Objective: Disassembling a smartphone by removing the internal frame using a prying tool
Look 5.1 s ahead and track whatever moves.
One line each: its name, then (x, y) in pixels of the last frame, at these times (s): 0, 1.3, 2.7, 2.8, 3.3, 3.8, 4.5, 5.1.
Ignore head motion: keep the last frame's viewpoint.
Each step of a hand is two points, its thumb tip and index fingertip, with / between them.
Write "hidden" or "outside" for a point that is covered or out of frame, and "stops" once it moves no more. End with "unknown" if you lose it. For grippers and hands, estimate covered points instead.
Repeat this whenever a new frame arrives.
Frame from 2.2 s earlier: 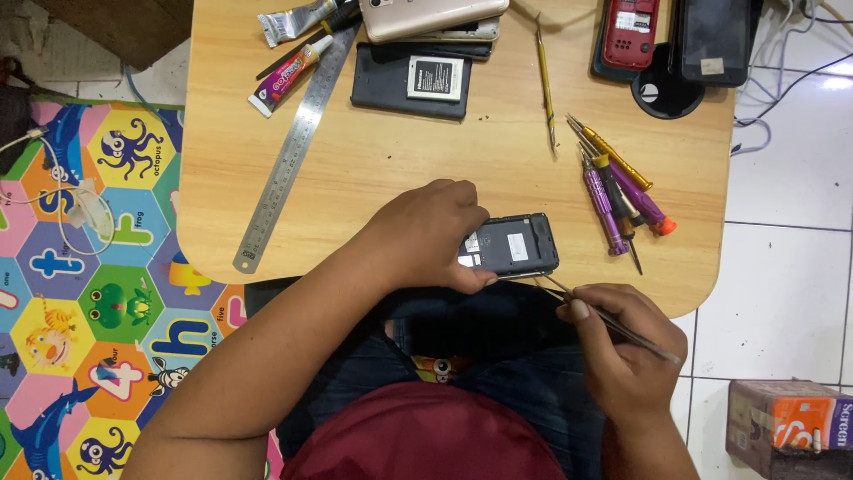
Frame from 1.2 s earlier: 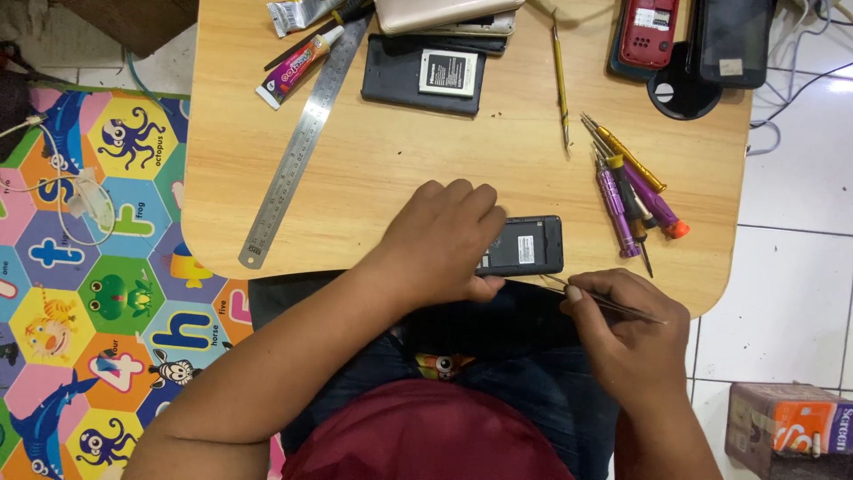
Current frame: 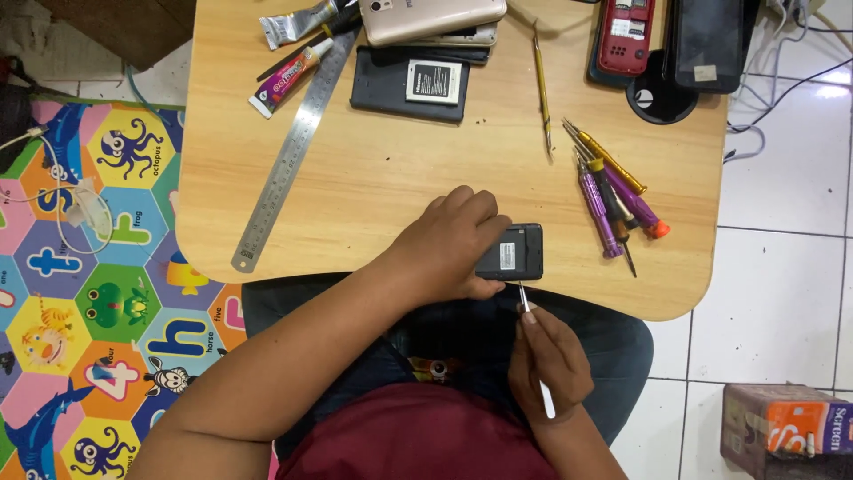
black smartphone body frame: (507, 252) (501, 232) (489, 222) stops
metal tweezers: (536, 349) (617, 331) (560, 301) (558, 296) (546, 320) (585, 309) (562, 301) (558, 294)
left hand: (493, 290)/(501, 228) (479, 227)/(531, 226) (469, 287)/(519, 209) (469, 287)/(518, 211) stops
right hand: (522, 322)/(526, 319) (584, 308)/(585, 299) (526, 285)/(522, 282) (525, 282)/(519, 283) (516, 296)/(514, 286) (548, 291)/(544, 288) (528, 285)/(526, 283) (522, 280)/(518, 286)

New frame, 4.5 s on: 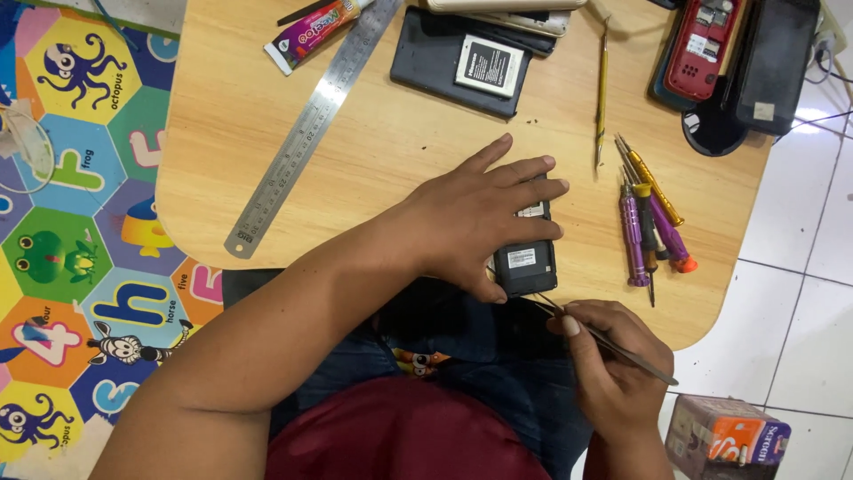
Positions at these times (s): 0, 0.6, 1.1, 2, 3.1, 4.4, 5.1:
metal tweezers: (605, 340) (606, 335) (613, 320) (598, 348) (550, 306) (583, 364) (600, 334)
right hand: (569, 317)/(566, 313) (566, 312)/(560, 317) (571, 306)/(562, 310) (563, 321)/(560, 318) (566, 303)/(554, 310) (555, 328)/(547, 319) (558, 311)/(545, 313)

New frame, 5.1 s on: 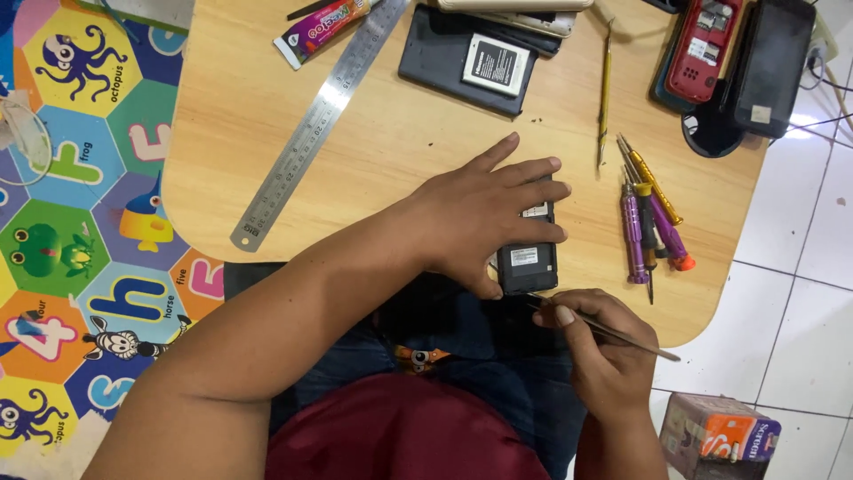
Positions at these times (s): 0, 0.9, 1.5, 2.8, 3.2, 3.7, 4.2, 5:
black smartphone body frame: (526, 237) (528, 237) (527, 236) (529, 237) (530, 237) (531, 246) (538, 250) (580, 250)
metal tweezers: (604, 328) (603, 319) (636, 323) (677, 319) (681, 329) (688, 244) (702, 222) (702, 222)
left hand: (488, 300)/(559, 236) (488, 299)/(558, 236) (496, 307)/(560, 235) (496, 303)/(562, 237) (498, 301)/(563, 237) (499, 305)/(565, 230) (494, 301)/(541, 179) (552, 235)/(568, 179)
right hand: (563, 306)/(550, 308) (560, 304)/(549, 306) (586, 307)/(576, 305) (592, 305)/(582, 304) (592, 318)/(575, 308) (597, 233)/(637, 167) (543, 306)/(575, 278) (541, 289)/(624, 244)

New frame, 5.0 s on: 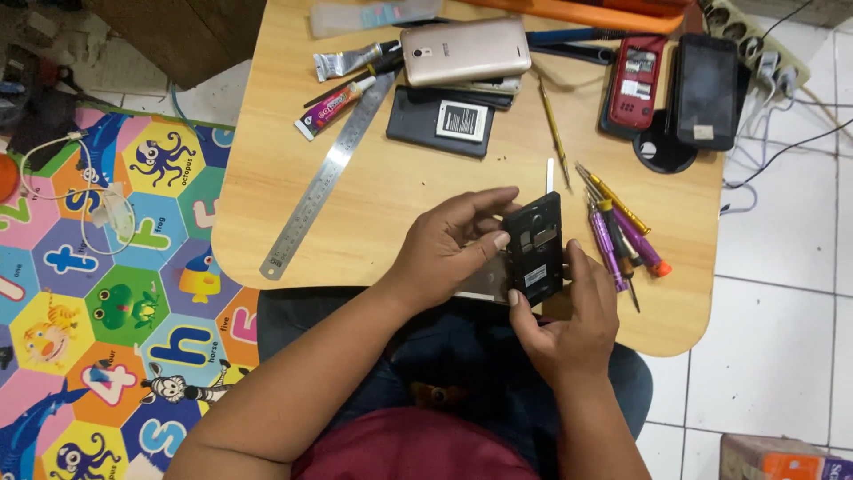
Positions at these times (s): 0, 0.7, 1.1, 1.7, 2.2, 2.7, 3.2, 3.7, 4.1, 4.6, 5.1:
black smartphone body frame: (534, 249) (577, 255) (588, 263) (582, 262) (570, 257) (545, 252) (538, 250) (532, 251) (526, 251) stops
left hand: (505, 237)/(511, 191) (533, 282)/(572, 222) (535, 283)/(586, 242) (534, 281)/(551, 268) (538, 269)/(538, 256) (514, 235)/(504, 232) (499, 224)/(498, 226) (491, 217)/(491, 227) (470, 211)/(483, 220) (476, 220)/(473, 222) (461, 228)/(468, 226)
right hand: (513, 291)/(574, 242) (542, 280)/(578, 242) (545, 279)/(583, 246) (536, 276)/(596, 248) (534, 264)/(595, 246) (507, 264)/(587, 232) (504, 265)/(580, 227) (504, 268)/(573, 229) (500, 271)/(566, 227) (500, 272)/(565, 221) (496, 272)/(556, 224)

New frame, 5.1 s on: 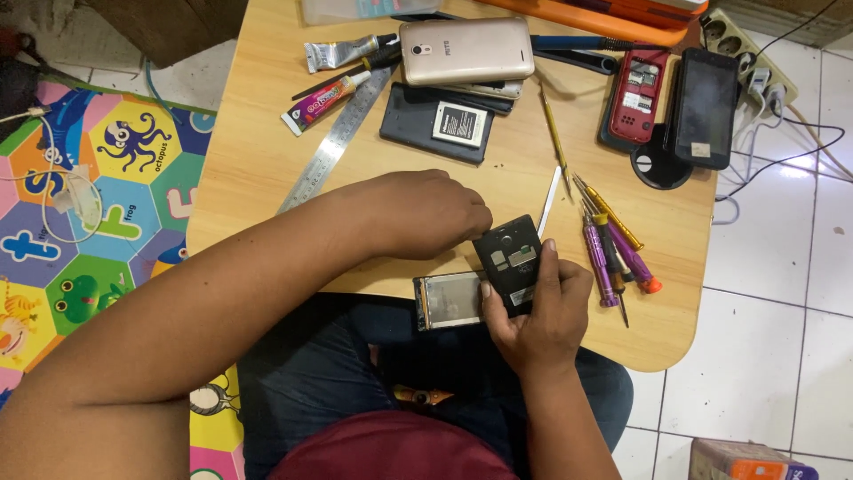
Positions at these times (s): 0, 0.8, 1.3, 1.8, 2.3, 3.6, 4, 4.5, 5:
black smartphone body frame: (513, 264) (539, 261) (505, 285) stops
phone display panel with orange flex cable: (450, 300) (473, 287) (502, 239) (501, 231) stops
metal tweezers: (549, 203) (549, 203) (549, 203) (549, 203) (523, 184) (632, 319) (581, 322) (554, 322) (559, 323)
left hand: (453, 237)/(462, 235) (468, 331)/(465, 262) (448, 249)/(455, 222) (462, 328)/(452, 258) (455, 323)/(450, 253) (456, 321)/(457, 251) (451, 326)/(456, 246) (448, 313)/(442, 278) (458, 312)/(447, 277)
right hand: (488, 284)/(552, 239) (498, 277)/(575, 240) (516, 296)/(509, 303) (591, 265)/(588, 259) (545, 206)/(547, 200) (608, 334)/(617, 330) (552, 332)/(563, 333) (534, 337)/(539, 340) (530, 342)/(539, 339)

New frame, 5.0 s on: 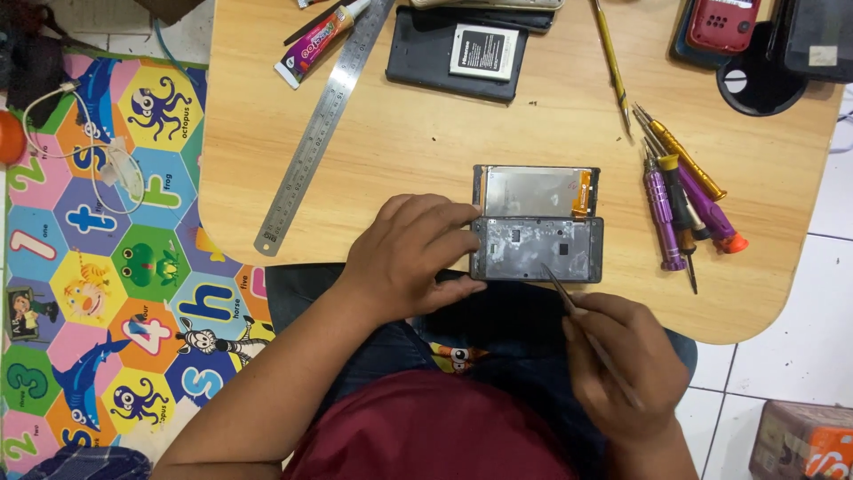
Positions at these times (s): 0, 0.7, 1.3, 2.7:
black smartphone body frame: (536, 249) (539, 250) (539, 249) (535, 207)
metal tweezers: (592, 336) (558, 352) (605, 351) (639, 333)
left hand: (485, 282)/(471, 244) (485, 283)/(469, 246) (484, 280)/(474, 245) (485, 228)/(473, 156)
right hand: (568, 317)/(579, 315) (546, 338)/(544, 335) (576, 328)/(580, 327) (608, 311)/(617, 312)

